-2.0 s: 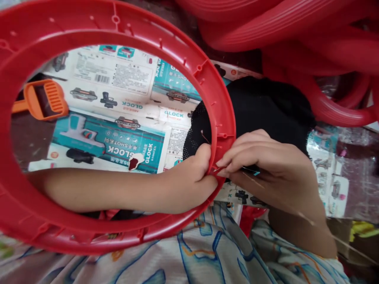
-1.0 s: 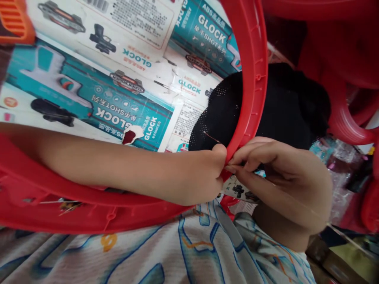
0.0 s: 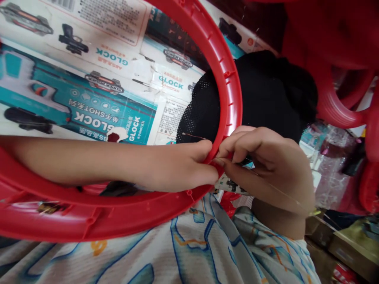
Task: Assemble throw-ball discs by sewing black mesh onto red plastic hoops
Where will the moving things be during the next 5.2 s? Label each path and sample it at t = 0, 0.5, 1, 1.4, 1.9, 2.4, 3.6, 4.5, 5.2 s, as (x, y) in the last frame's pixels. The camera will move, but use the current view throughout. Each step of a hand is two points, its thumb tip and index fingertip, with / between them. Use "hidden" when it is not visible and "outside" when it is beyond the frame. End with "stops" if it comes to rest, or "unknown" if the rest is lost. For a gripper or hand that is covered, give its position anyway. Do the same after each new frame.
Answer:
red plastic hoop: (104, 99) (131, 108) (151, 117) (153, 114) (129, 111) (102, 102) (91, 98) (90, 103) (100, 100)
thin copper wire strand: (261, 181) (260, 172) (260, 172) (261, 170) (257, 170) (251, 169) (250, 160) (247, 162) (243, 174)
left hand: (216, 170)/(213, 169) (210, 157)/(206, 162) (208, 160)/(212, 165) (213, 165)/(216, 165) (208, 171)/(215, 167) (212, 165)/(210, 164) (215, 154)/(209, 157) (211, 157)/(208, 160) (211, 163)/(205, 166)
right hand: (227, 158)/(239, 164) (229, 154)/(242, 156) (239, 152)/(242, 155) (240, 150)/(241, 151) (229, 153)/(230, 152) (221, 152)/(219, 151) (217, 151)/(221, 129) (215, 148)/(208, 147) (218, 151)/(207, 149)

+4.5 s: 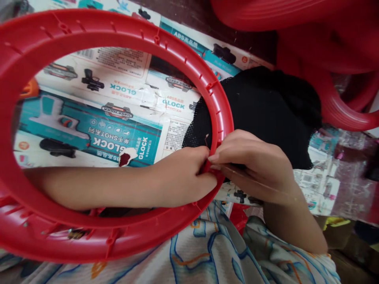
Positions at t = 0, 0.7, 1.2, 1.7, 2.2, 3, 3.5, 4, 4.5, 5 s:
red plastic hoop: (104, 134) (112, 130) (109, 130) (119, 131) (118, 127) (112, 144) (105, 146) (110, 145) (124, 170) (125, 170)
thin copper wire strand: (249, 177) (245, 189) (248, 166) (249, 163) (259, 159) (270, 143) (277, 126) (277, 134) (282, 127) (282, 129)
left hand: (214, 171)/(211, 173) (214, 177)/(209, 180) (212, 172)/(212, 171) (213, 178)/(215, 172) (223, 169)/(215, 166) (218, 165)/(215, 161) (222, 162)/(226, 155) unknown
right hand: (216, 163)/(208, 165) (219, 166)/(208, 167) (219, 161)/(223, 139) (214, 158)/(223, 138) (217, 155)/(224, 133) (224, 144)/(224, 145) (229, 133)/(232, 135) (224, 142)/(227, 144) (226, 139)/(222, 139) (225, 139)/(221, 141)

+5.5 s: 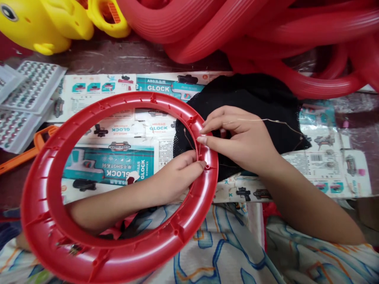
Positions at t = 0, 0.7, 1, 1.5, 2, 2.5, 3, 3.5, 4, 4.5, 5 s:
red plastic hoop: (120, 187) (113, 184) (103, 161) (100, 153) (108, 177) (103, 176) (102, 179) (107, 183) (110, 170) (123, 172) (130, 175)
thin copper wire strand: (242, 120) (235, 115) (234, 117) (263, 110) (275, 111) (268, 121) (251, 136) (245, 121) (248, 127) (260, 123) (261, 125)
left hand: (209, 163)/(206, 169) (207, 167)/(207, 173) (205, 168)/(205, 173) (225, 187)/(216, 183) (227, 163)/(221, 147) (218, 165)/(222, 138) (212, 167)/(220, 146) (215, 165)/(218, 155) (202, 170)/(212, 171) (204, 172)/(215, 172) (207, 170)/(214, 173)
right hand: (199, 136)/(198, 135) (195, 134)/(195, 138) (193, 134)/(195, 135) (207, 141)/(213, 139) (211, 138)/(216, 138) (207, 139)/(210, 139) (205, 142)/(206, 143) (203, 144)/(208, 145) (204, 146)/(209, 154) stops

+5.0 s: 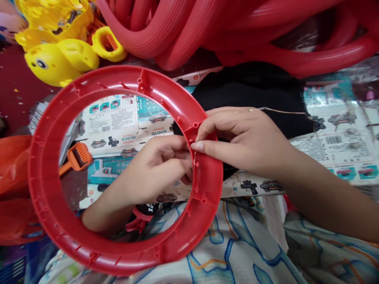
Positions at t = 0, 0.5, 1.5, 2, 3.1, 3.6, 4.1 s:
red plastic hoop: (126, 170) (114, 175) (111, 165) (102, 159) (111, 179) (120, 189) (104, 173)
thin copper wire strand: (243, 110) (245, 108) (231, 119) (228, 120) (233, 116) (243, 118) (241, 128)
left hand: (198, 162)/(204, 164) (196, 166)/(203, 163) (184, 174)/(186, 176) (196, 148)/(194, 135) (216, 150)/(212, 137) (204, 170)/(210, 162) (209, 179)/(211, 173)
right hand: (193, 140)/(199, 145) (193, 141)/(199, 148) (191, 147)/(192, 153) (192, 140)/(188, 144) (191, 142)/(196, 135) (198, 140)/(198, 138) (196, 147)/(200, 142)

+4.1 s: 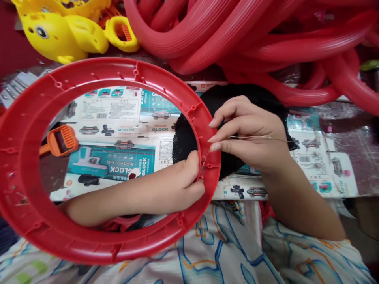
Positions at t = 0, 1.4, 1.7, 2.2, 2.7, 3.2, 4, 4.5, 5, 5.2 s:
red plastic hoop: (107, 160) (114, 166) (111, 166) (116, 178) (112, 171) (107, 164) (107, 159) (107, 161) (106, 174) (104, 177)
thin copper wire strand: (243, 137) (242, 145) (243, 140) (243, 129) (242, 136) (243, 147) (244, 137) (247, 131) (246, 134) (245, 135)
left hand: (206, 179)/(208, 174) (209, 166)/(214, 149) (213, 167)/(216, 156) (207, 169)/(211, 168) (213, 183)/(212, 182) (216, 170)/(218, 146) (211, 189)/(211, 170) (218, 169)/(220, 169) (213, 189)/(211, 190) (215, 193)/(212, 194)
right hand: (204, 148)/(208, 144) (200, 148)/(207, 146) (201, 143)/(208, 141) (210, 140)/(213, 136) (200, 143)/(205, 142) (204, 146)/(208, 148) (201, 150)/(211, 144) (206, 149)/(215, 145) (208, 144)/(214, 144) (208, 141)/(215, 141)

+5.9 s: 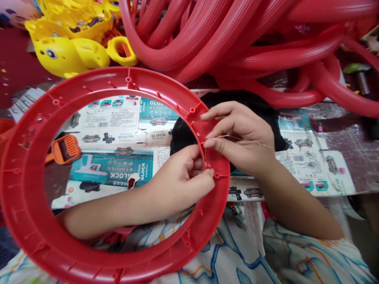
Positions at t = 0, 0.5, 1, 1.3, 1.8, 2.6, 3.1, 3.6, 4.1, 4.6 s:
red plastic hoop: (115, 176) (115, 175) (108, 158) (106, 148) (109, 154) (115, 159) (123, 157) (122, 156) (121, 160) (123, 157)
thin copper wire strand: (240, 140) (242, 146) (231, 134) (233, 140) (228, 154) (233, 152) (234, 161) (235, 157) (247, 174) (248, 176)
left hand: (219, 173)/(217, 165) (217, 169)/(219, 160) (209, 162)/(204, 164) (206, 162)/(203, 162) (206, 165)/(203, 163) (209, 170)/(208, 170) (210, 171)/(209, 169) (213, 169)/(211, 169) (215, 176)/(218, 175) (215, 174)/(216, 176)
right hand: (202, 139)/(207, 142) (207, 149)/(210, 149) (202, 152)/(209, 149) (201, 154)/(206, 148) (199, 151)/(204, 156) (202, 162)/(208, 167) (205, 159)/(212, 164) (203, 155)/(210, 164) (209, 160)/(216, 166) (210, 155)/(214, 162)

